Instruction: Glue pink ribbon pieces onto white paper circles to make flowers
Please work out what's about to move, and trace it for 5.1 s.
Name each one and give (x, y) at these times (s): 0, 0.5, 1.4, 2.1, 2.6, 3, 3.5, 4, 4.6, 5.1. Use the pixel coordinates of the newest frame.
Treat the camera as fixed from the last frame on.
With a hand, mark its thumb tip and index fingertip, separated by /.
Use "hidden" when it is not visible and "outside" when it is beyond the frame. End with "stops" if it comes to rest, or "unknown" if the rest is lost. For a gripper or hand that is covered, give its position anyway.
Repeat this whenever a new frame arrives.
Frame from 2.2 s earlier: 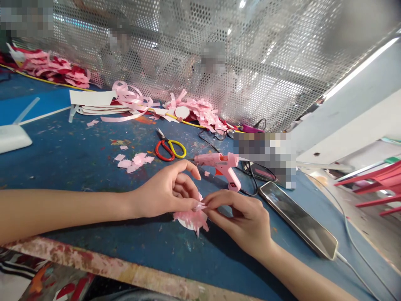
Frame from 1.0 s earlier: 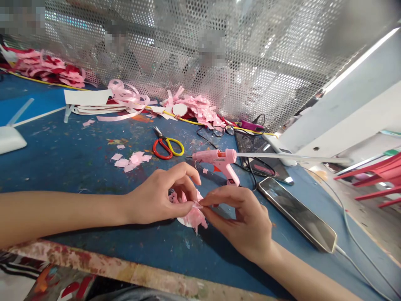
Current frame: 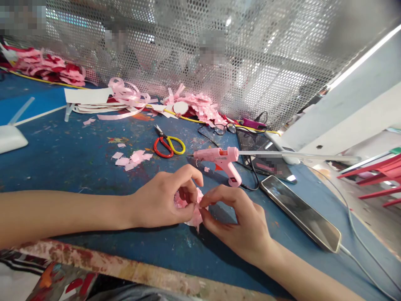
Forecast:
bunch of small pink ribbon pieces: (191, 207) (191, 211) (192, 208) (189, 207) (192, 214) (190, 221) (181, 210) (183, 211) stops
left hand: (192, 208)/(199, 189) (190, 206)/(200, 203) (194, 206)/(208, 192) (197, 189)/(197, 193) (200, 236)/(212, 205) (198, 233)/(202, 229) (183, 216)/(192, 216) (183, 190)/(194, 206) (202, 200)/(205, 195) (197, 240)/(210, 203)
right hand: (204, 208)/(208, 205) (204, 210)/(205, 212) (212, 213)/(215, 220) (217, 182)/(208, 175) (211, 181)/(201, 169) (213, 181)/(203, 175) (210, 183)/(204, 184) (209, 208)/(206, 210) (206, 215)/(199, 219) (209, 204)/(207, 209)

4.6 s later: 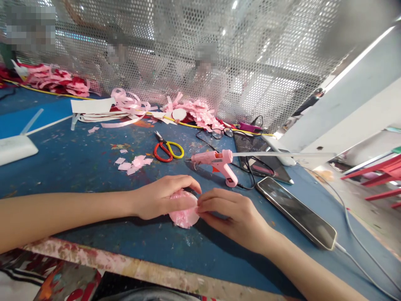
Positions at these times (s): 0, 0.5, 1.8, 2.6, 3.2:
white paper circle: (186, 213) (190, 212) (185, 211) (207, 180) (192, 200)
bunch of small pink ribbon pieces: (183, 211) (182, 213) hidden hidden (173, 166)
left hand: (198, 200)/(202, 195) (195, 238)/(207, 203) (189, 190)/(193, 194) (187, 191)/(193, 192) (176, 158)/(185, 159)
right hand: (203, 214)/(196, 217) (206, 203)/(204, 208) (204, 219)/(196, 217) (228, 182)/(222, 183) (219, 203)/(238, 207)

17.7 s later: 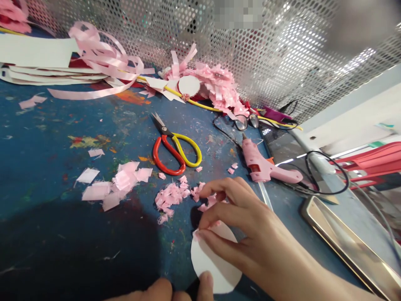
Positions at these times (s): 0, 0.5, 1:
right hand: (203, 223)/(204, 233) (278, 180)/(268, 172) (238, 233)/(213, 223)

